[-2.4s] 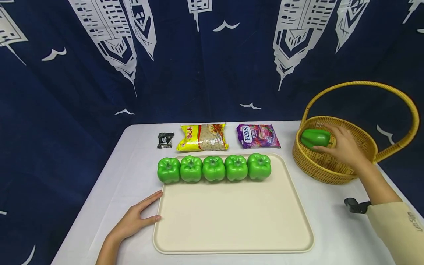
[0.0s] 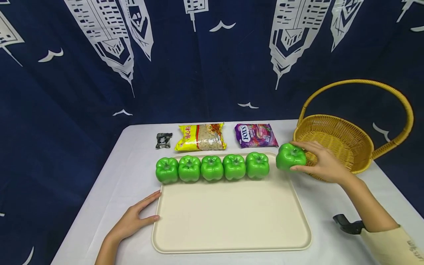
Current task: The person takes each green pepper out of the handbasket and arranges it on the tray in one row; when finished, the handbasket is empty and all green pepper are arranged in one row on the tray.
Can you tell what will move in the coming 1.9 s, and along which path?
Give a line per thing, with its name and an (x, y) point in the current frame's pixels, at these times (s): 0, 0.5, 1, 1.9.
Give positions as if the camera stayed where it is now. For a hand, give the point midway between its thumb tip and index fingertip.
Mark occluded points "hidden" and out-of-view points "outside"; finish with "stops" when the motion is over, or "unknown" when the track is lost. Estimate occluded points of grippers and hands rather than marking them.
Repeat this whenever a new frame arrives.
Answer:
green bell pepper: (291, 157) (283, 165) stops
right hand: (297, 156) (285, 165) (283, 165) unknown

